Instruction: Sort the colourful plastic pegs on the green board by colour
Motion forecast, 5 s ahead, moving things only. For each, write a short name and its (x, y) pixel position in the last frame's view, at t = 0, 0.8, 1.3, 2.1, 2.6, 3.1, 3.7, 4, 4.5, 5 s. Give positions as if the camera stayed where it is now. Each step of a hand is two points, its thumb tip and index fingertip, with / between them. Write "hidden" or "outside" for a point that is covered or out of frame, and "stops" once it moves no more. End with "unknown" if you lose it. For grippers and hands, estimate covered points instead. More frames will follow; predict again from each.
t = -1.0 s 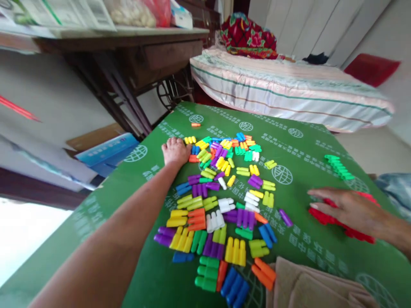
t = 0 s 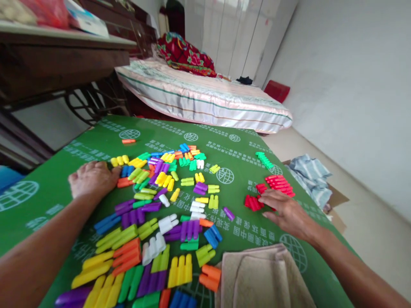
red multi-peg block: (253, 203) (252, 195) (264, 185) (265, 186) (265, 187) hidden hidden hidden hidden hidden
right hand: (267, 212)/(256, 202) (255, 200)/(248, 195) (266, 189)/(261, 179) (268, 193)/(264, 179) (268, 196)/(265, 180) unknown

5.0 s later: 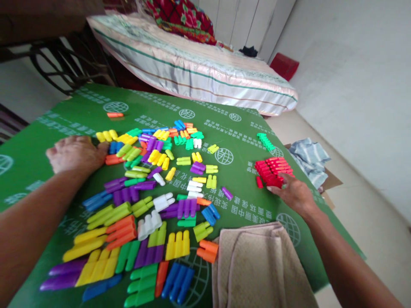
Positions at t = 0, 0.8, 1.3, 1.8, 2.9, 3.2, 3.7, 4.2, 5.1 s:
single red peg: (259, 182) (259, 182) (250, 185) (270, 160) hidden hidden hidden hidden hidden
right hand: (271, 186)/(279, 177) (255, 188)/(261, 193) (256, 190)/(254, 187) (275, 172)/(270, 173) (196, 247)/(193, 249) (193, 255)/(191, 258) (167, 267)/(158, 258) (168, 252)/(161, 243) (170, 243)/(171, 227)

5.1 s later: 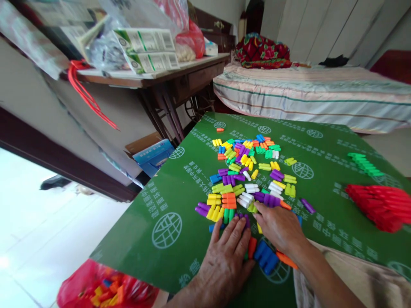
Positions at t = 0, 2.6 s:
left hand: (255, 264)/(254, 231) (227, 237)/(229, 223)
right hand: (257, 213)/(254, 205) (240, 244)/(236, 234)

